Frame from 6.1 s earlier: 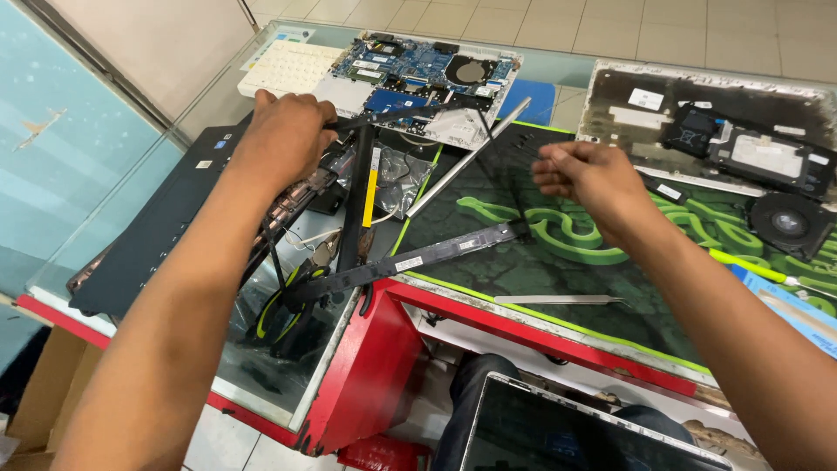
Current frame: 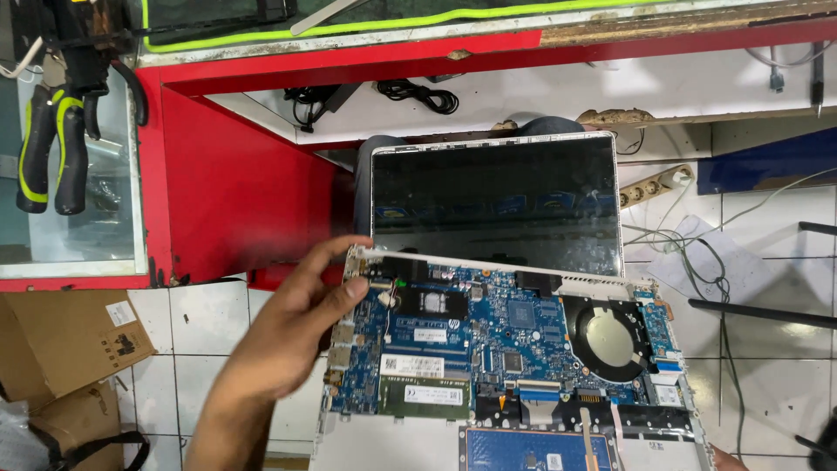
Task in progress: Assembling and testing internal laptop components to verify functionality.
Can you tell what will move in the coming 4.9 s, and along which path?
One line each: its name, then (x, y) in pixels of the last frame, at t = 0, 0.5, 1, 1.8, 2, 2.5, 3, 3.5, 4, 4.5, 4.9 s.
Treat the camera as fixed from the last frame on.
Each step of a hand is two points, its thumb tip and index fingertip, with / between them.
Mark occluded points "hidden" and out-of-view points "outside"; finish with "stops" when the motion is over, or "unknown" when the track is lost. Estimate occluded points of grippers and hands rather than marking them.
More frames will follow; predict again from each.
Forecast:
white laptop chassis with blue motherboard: (510, 379) (524, 404) (535, 424) (473, 242) (452, 179) (537, 182) (520, 201) (514, 209) (506, 208) (510, 205) (517, 198)
left hand: (361, 281)/(367, 244) (386, 354)/(397, 326) (382, 341)/(388, 300) unknown

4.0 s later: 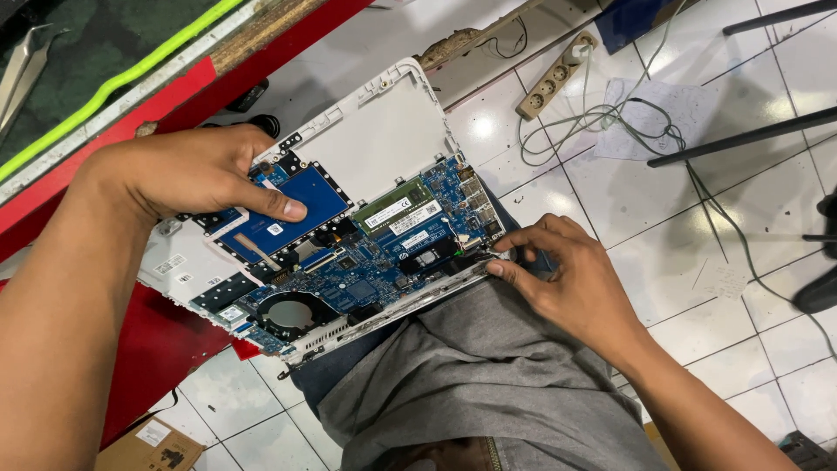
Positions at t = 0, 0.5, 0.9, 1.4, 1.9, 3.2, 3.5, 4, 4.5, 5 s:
white laptop chassis with blue motherboard: (327, 222) (326, 220) (326, 211) (324, 210) (322, 208) (312, 204) (322, 200) (319, 202) (324, 207) (311, 205)
left hand: (304, 218)/(240, 171) (306, 216)/(264, 220) (304, 212)/(267, 216) (302, 213)/(243, 199) (299, 211)/(240, 197) (288, 213)/(259, 215) (300, 216)/(275, 220) (295, 210)/(243, 205) (291, 214)/(262, 223) (287, 212)/(258, 209)
right hand: (490, 274)/(497, 256) (490, 261)/(497, 251) (485, 247)/(492, 231) (483, 253)/(491, 241) (473, 269)/(485, 264) (508, 301)/(503, 295) (497, 272)/(514, 274) (496, 263)/(489, 261) (502, 263)/(483, 259) (501, 263)/(507, 258)

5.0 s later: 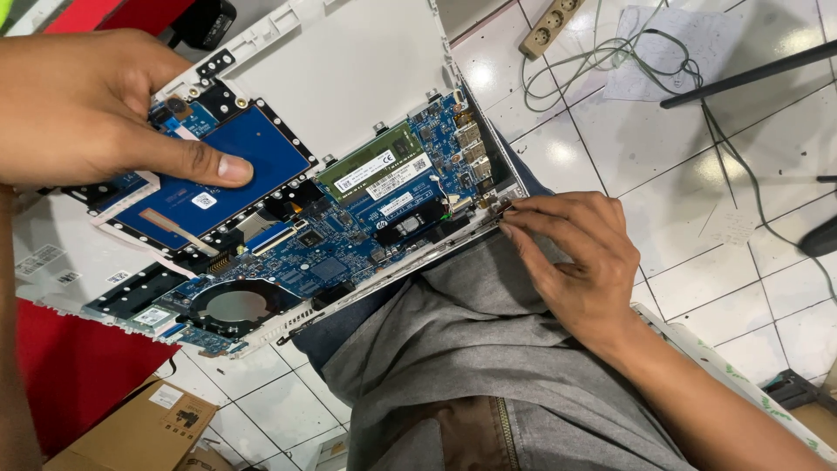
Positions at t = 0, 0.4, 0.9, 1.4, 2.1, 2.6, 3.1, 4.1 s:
white laptop chassis with blue motherboard: (275, 164) (267, 166) (268, 189) (273, 231) (275, 237) (277, 238) (277, 236) (282, 242)
left hand: (246, 173)/(208, 171) (253, 174)/(266, 167) (242, 211)/(258, 210) (248, 251)/(249, 259) (245, 252)/(229, 261) (245, 252)/(154, 220) (247, 251)/(156, 212) (233, 255)/(217, 261)
right hand: (502, 224)/(509, 218) (495, 217)/(508, 204) (470, 261)/(471, 252) (464, 273)/(466, 267) (458, 271)/(464, 269) (466, 272)/(461, 273) (457, 279)/(466, 267) (458, 274)/(487, 253)

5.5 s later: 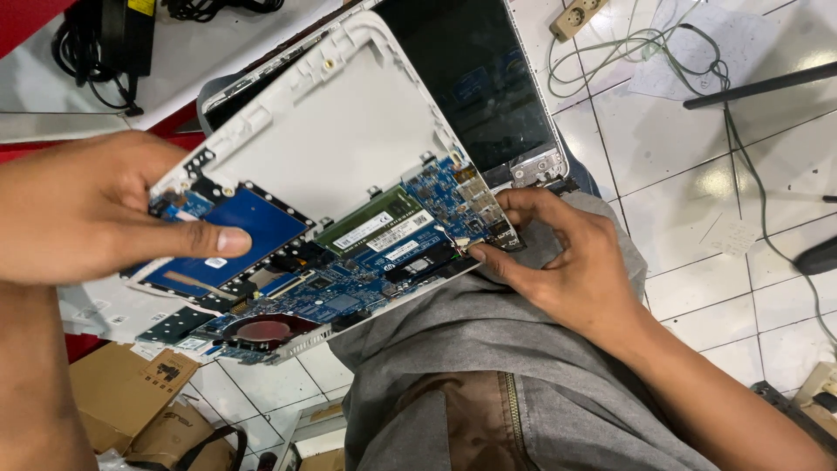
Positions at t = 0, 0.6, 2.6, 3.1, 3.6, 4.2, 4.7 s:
white laptop chassis with blue motherboard: (307, 209) (353, 298) (331, 249) (341, 238) (338, 271) (285, 297) (297, 301)
black laptop battery: hidden hidden hidden hidden outside (85, 448) (195, 311)
left hand: (240, 249)/(173, 250) (260, 368)/(271, 312) unknown
right hand: (477, 255)/(496, 203) (476, 283)/(488, 233) (457, 134)/(452, 156) (466, 99)/(456, 119) (428, 130)/(415, 168) (205, 283)/(259, 235) (262, 332)/(311, 248)

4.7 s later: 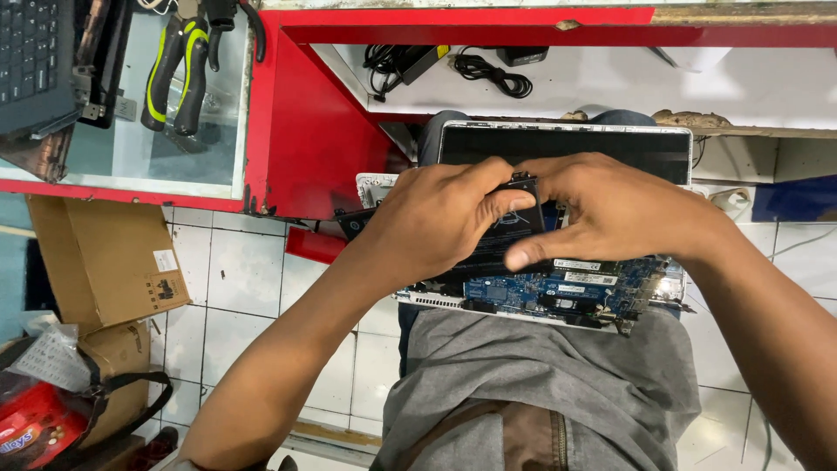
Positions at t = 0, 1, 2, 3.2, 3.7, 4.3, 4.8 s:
white laptop chassis with blue motherboard: (530, 262) (511, 246) (509, 245) (507, 244) (510, 244) (518, 243) (527, 265)
black laptop battery: (471, 229) (457, 239) (451, 219) (450, 217) (454, 215) (458, 216) (468, 235)
left hand: (526, 205)/(486, 201) (393, 224)/(390, 225) (387, 200)/(377, 210) (398, 215)/(373, 185) (407, 228)/(355, 180) (451, 251)/(360, 193) (459, 259)/(409, 166)
right hand: (513, 264)/(546, 237) (503, 253)/(487, 209) (502, 233)/(488, 188) (501, 237)/(462, 189) (499, 231)/(458, 183) (506, 232)/(464, 167) (505, 249)/(479, 192)

